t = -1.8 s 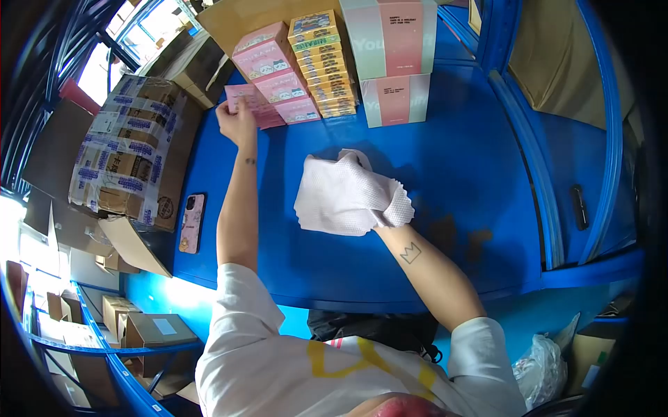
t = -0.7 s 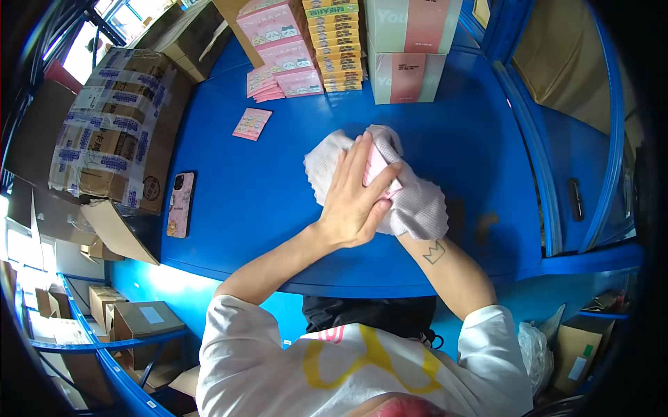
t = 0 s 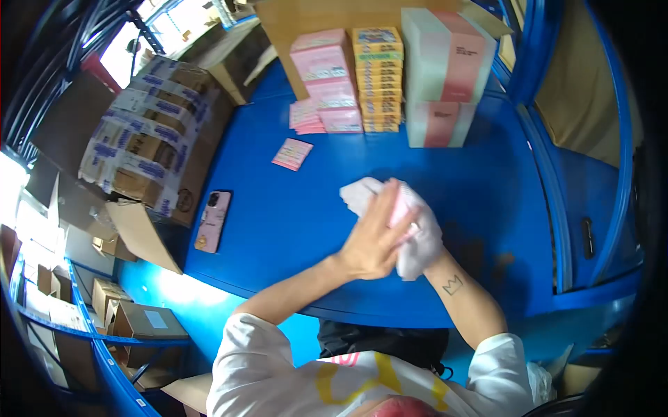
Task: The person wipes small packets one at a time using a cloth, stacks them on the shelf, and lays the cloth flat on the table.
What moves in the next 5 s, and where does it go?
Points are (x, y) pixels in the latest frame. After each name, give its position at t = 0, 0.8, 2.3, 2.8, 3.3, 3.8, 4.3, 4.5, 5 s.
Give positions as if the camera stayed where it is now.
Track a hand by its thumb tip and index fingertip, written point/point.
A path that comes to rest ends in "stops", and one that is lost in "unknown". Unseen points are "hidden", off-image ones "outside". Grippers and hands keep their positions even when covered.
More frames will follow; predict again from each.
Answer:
pale pink cloth: (415, 231) (413, 233) (418, 220) (385, 256) (381, 248) (426, 231) (443, 228) (450, 231) (420, 219)
small pink packet: (402, 208) (385, 202) (376, 169) (401, 145) (393, 145) stops
small pink packet: (292, 154) (292, 154) (292, 154) (292, 154) (298, 150) (409, 202) (425, 202) (426, 217) (403, 185)
left hand: (403, 234)/(411, 200) (378, 199)/(371, 168) (375, 197)/(385, 180) (392, 158)/(396, 144) (301, 160)/(289, 147) (399, 215)/(403, 181) (418, 221)/(432, 190) (417, 231)/(430, 201) (380, 199)/(377, 162)
right hand: (381, 225)/(386, 188) (407, 185)/(379, 175) (411, 185)/(403, 171) (390, 207)/(382, 196) (372, 215)/(360, 212) (423, 180)/(394, 171) (440, 204)/(427, 180) (448, 209)/(442, 179) (414, 212)/(414, 171)

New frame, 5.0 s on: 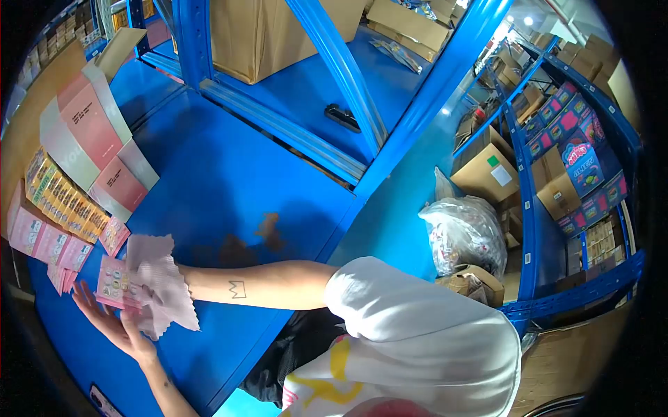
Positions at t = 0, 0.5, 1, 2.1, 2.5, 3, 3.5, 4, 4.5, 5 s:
pale pink cloth: (162, 287) (170, 282) (160, 274) (177, 291) (175, 301) (175, 306) (170, 300) (174, 301) (173, 301) (161, 299)
small pink packet: (120, 284) (149, 278) (145, 292) (125, 289) (96, 266) (111, 234) stops
small pink packet: (56, 276) (56, 276) (56, 276) (56, 276) (56, 276) (56, 276) (56, 276) (56, 276) (55, 274) (51, 308)
left hand: (120, 311)/(95, 283) (160, 291)/(140, 263) (159, 301)/(138, 274) (150, 297)/(121, 282) (116, 283)/(92, 262) (120, 248)/(103, 241) (66, 273)/(58, 271) (57, 291)/(62, 297) (56, 288)/(59, 292) (67, 329)/(64, 327)
right hand: (150, 289)/(122, 257) (157, 293)/(128, 267) (141, 277)/(136, 263) (136, 257)/(138, 265) (148, 292)/(138, 281) (153, 297)/(145, 283) (138, 290)/(132, 284) (135, 277)/(142, 277) (134, 275)/(139, 278) (126, 256)/(121, 273)

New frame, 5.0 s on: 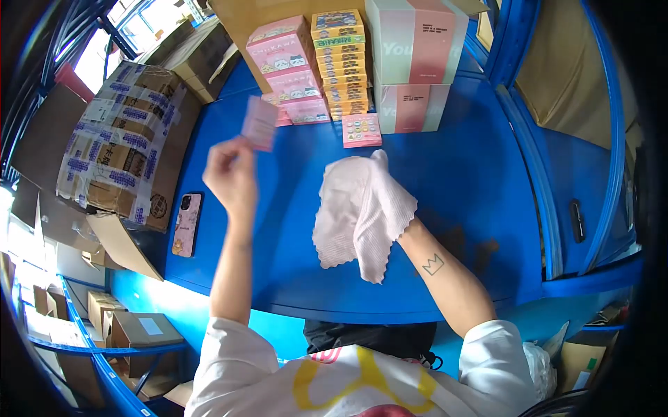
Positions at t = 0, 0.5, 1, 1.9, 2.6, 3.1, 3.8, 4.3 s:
pale pink cloth: (362, 213) (389, 221) (398, 215) (355, 200) (385, 209) (384, 202) (366, 229) (365, 228)
small pink packet: (260, 124) (379, 190) (372, 201) (316, 170) (365, 201) (357, 211) (360, 132) (363, 127)
left hand: (251, 150)/(250, 147) (377, 211)/(380, 179) (376, 216)/(377, 183) (312, 177)/(313, 158) (374, 221)/(377, 187) (363, 225)/(368, 194) (361, 147)/(341, 129) (360, 144)/(350, 128)
right hand: (371, 159)/(346, 164) (379, 172)/(362, 164) (349, 215)/(357, 168) (388, 175)/(361, 167) (379, 178)/(355, 173) (368, 181)/(373, 169) (349, 208)/(350, 190) (347, 210)/(349, 191)

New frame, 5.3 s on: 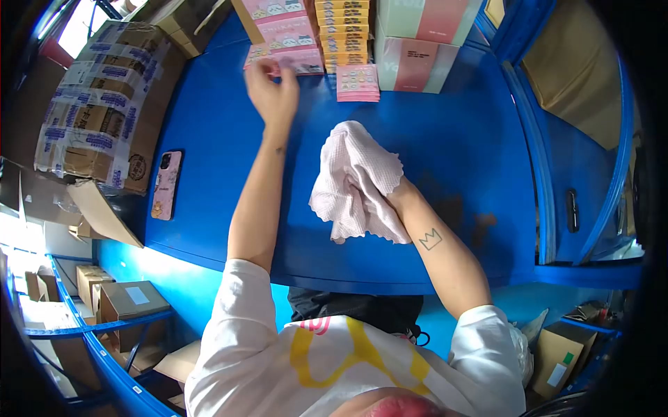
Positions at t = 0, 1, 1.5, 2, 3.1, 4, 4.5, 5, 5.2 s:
pale pink cloth: (357, 185) (356, 183) (374, 183) (382, 174) (384, 158) (362, 159) (364, 167) (377, 165) (365, 170)
small pink packet: (258, 54) (255, 57) (355, 143) (356, 142) (362, 148) (337, 145) (322, 144) (342, 139) (338, 140)
left hand: (291, 70)/(276, 64) (234, 66)/(236, 69) (337, 154)/(337, 141) (377, 190)/(380, 147) (370, 174)/(370, 132) (365, 176)/(362, 134) (349, 174)/(327, 111) (348, 171)/(336, 127) (338, 167)/(328, 129)
right hand: (344, 162)/(341, 137) (355, 127)/(337, 132) (398, 133)/(362, 113) (382, 140)/(359, 127) (372, 134)/(353, 125) (353, 152)/(353, 145) (381, 130)/(361, 126) (385, 122)/(358, 117) (371, 121)/(345, 123)

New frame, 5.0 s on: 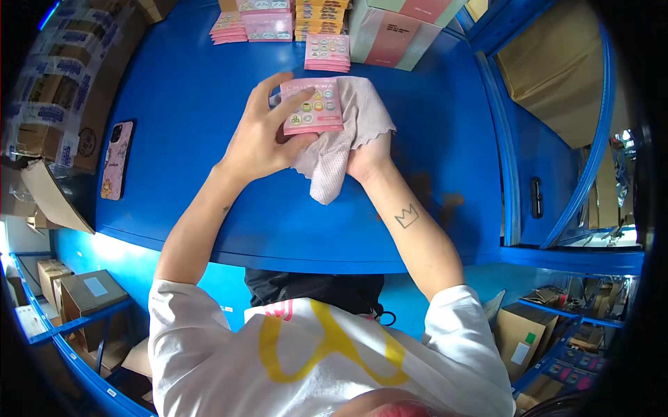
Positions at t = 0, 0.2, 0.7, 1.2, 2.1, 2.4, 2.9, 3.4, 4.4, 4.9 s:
pale pink cloth: (347, 136) (333, 141) (302, 163) (300, 164) (294, 164) (294, 164) (304, 141) (341, 132) (344, 132) (326, 138)
small pink packet: (311, 105) (305, 107) (329, 48) stops
small pink packet: (228, 24) (228, 24) (228, 24) (228, 24) (228, 24) (228, 23) (208, 14) (316, 90) (332, 137) (329, 143)
left hand: (314, 141)/(305, 92) (303, 136)/(295, 95) (329, 68)/(320, 40) (334, 65)/(316, 42) (219, 30)/(209, 30) (216, 33)/(210, 36) (181, 35)/(185, 35) (307, 104)/(299, 79) (349, 138)/(357, 93) (336, 143)/(349, 100)
right hand: (359, 91)/(330, 84) (343, 89)/(314, 90) (311, 121)/(299, 127) (307, 129)/(298, 131) (307, 132)/(299, 132) (307, 134)/(299, 133) (336, 92)/(303, 101) (373, 88)/(330, 78) (355, 75)/(348, 74) (314, 102)/(314, 86)

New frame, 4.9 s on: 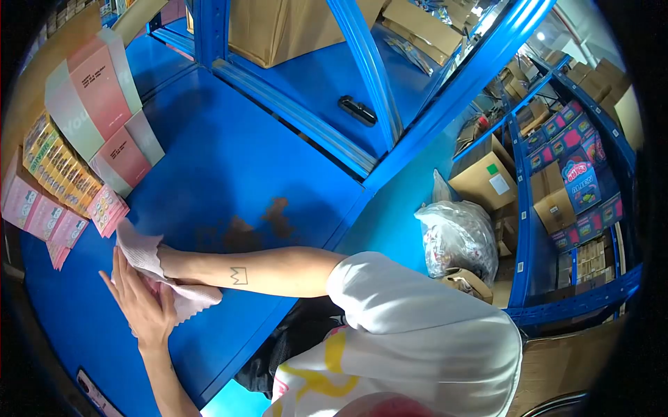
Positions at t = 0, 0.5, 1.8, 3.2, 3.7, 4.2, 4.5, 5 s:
pale pink cloth: (162, 269) (148, 253) (158, 276) (150, 288) (152, 292) stops
small pink packet: (153, 285) (141, 279) (103, 287) (99, 209) stops
left hand: (157, 281)/(130, 251) (154, 281)/(125, 256) (127, 284)/(89, 267) (117, 219)/(91, 214) (119, 217)/(94, 210) stops
right hand: (131, 257)/(122, 245) (130, 254)/(122, 243) (133, 232)/(132, 250) (145, 274)/(137, 279) (145, 276)/(137, 280) stops

